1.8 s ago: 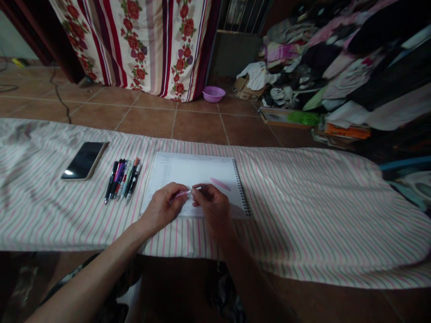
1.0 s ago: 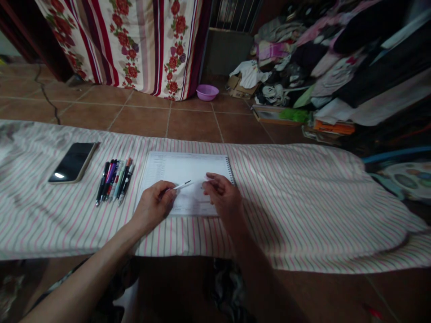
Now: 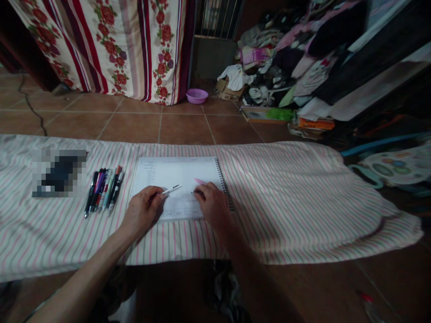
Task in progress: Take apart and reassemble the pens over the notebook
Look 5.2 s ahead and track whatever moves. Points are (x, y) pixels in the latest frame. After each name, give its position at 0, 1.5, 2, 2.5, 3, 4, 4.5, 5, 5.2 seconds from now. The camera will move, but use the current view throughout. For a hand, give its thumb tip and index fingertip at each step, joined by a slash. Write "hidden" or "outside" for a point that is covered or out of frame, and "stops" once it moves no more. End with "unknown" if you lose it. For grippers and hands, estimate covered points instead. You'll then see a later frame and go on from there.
pink pen top half with white ink refill: (166, 191) (170, 196) (170, 197) (170, 198) (171, 199) (170, 196) stops
small pen spring: (193, 192) (188, 189) (186, 191) (184, 193) (182, 196) (184, 190) stops
left hand: (163, 195)/(164, 196) (167, 199)/(169, 200) (167, 199)/(169, 201) (169, 200)/(170, 201) (170, 201)/(171, 201) (167, 198)/(168, 200) stops
right hand: (196, 194)/(194, 193) (192, 190)/(188, 191) (190, 191)/(186, 193) (188, 193)/(185, 195) (186, 195)/(183, 196) (188, 193)/(186, 187) (210, 183)/(207, 180) (209, 187)/(207, 182) (209, 186)/(207, 185)

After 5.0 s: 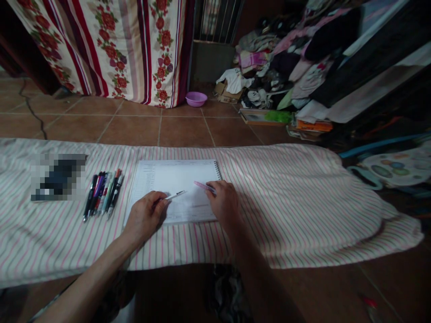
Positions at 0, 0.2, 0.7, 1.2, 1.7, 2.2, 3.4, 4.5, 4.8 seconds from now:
pink pen barrel: (203, 186) (202, 186) (199, 184) (199, 184) (197, 187) (195, 188) (185, 192) (180, 195) (180, 196)
left hand: (166, 200)/(167, 202) (165, 201)/(167, 201) (165, 199)/(167, 199) (165, 199)/(167, 200) (167, 200)/(168, 201) (168, 200)/(170, 201) (172, 201)/(174, 203) (177, 203)/(178, 197) (177, 203)/(181, 193)
right hand: (208, 190)/(206, 185) (208, 188)/(207, 188) (203, 185)/(202, 183) (206, 181)/(202, 180) (202, 182)/(199, 180) (200, 182)/(198, 181) (190, 188)/(189, 187) (186, 192)/(184, 190) (185, 193)/(184, 190)

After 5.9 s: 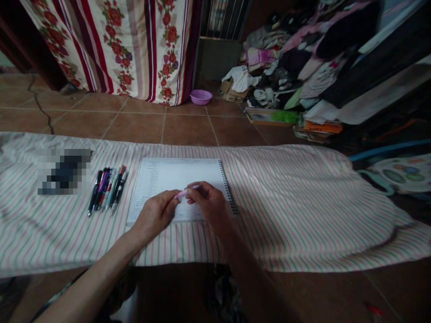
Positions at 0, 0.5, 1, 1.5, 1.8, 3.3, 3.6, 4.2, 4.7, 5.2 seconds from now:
pink pen top half with white ink refill: (174, 197) (173, 196) (173, 196) (172, 198) (173, 199) (159, 192) (162, 191) (175, 197) stops
pink pen barrel: (187, 191) (188, 188) (190, 187) (187, 188) (189, 188) (172, 179) (174, 180) (189, 187) stops
left hand: (178, 200)/(183, 195) (176, 198)/(178, 187) (177, 200)/(179, 193) (179, 199)/(179, 196) (179, 200)/(179, 197) (170, 193)/(167, 190) (171, 193)/(169, 191) (180, 200)/(177, 193) (177, 199)/(173, 197) (178, 199)/(175, 196)

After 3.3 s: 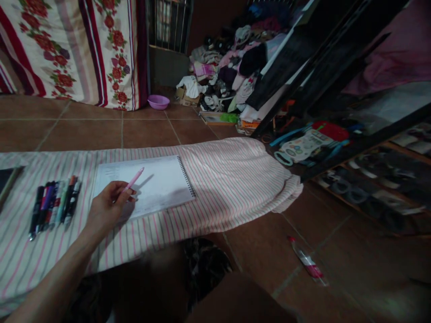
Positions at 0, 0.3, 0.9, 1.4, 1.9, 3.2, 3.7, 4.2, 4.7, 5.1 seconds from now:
pink pen top half with white ink refill: (123, 192) (126, 190) (140, 193) (136, 194) (138, 193) (139, 194) (138, 195) (137, 198) stops
pink pen barrel: (135, 178) (137, 177) (152, 181) (148, 180) (151, 180) (153, 182) (150, 182) (150, 187) stops
left hand: (135, 190)/(132, 189) (135, 189)/(133, 189) (145, 194)/(142, 189) (142, 193)/(139, 193) (143, 194)/(140, 192) (145, 194)/(142, 194) (144, 194)/(144, 192) (144, 197)/(144, 196) stops

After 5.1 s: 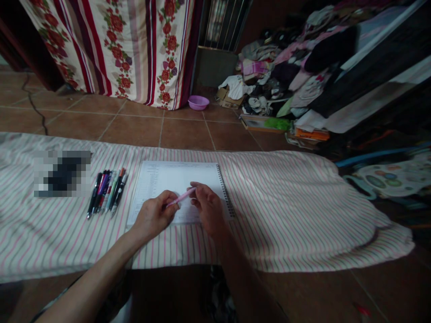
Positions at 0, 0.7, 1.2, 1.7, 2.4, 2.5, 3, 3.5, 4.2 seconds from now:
pink pen top half with white ink refill: (170, 204) (170, 204) (170, 204) (171, 204) (173, 205) (173, 206) (181, 199) stops
pink pen barrel: (187, 194) (185, 195) (185, 195) (185, 196) (188, 194) (189, 195) (199, 191) (199, 190) (201, 187)
left hand: (177, 205)/(177, 203) (177, 205)/(177, 203) (176, 205)/(176, 203) (176, 205)/(177, 203) (179, 206)/(179, 203) (181, 206)/(181, 203) (175, 194)/(182, 197) (183, 201)/(184, 198) (185, 205)/(185, 200)
right hand: (196, 186)/(191, 186) (194, 188)/(192, 188) (193, 190)/(191, 189) (193, 190)/(191, 189) (189, 191)/(187, 188) (189, 191)/(186, 191) (209, 181)/(206, 185) (208, 181)/(205, 185) (202, 184)/(198, 183)

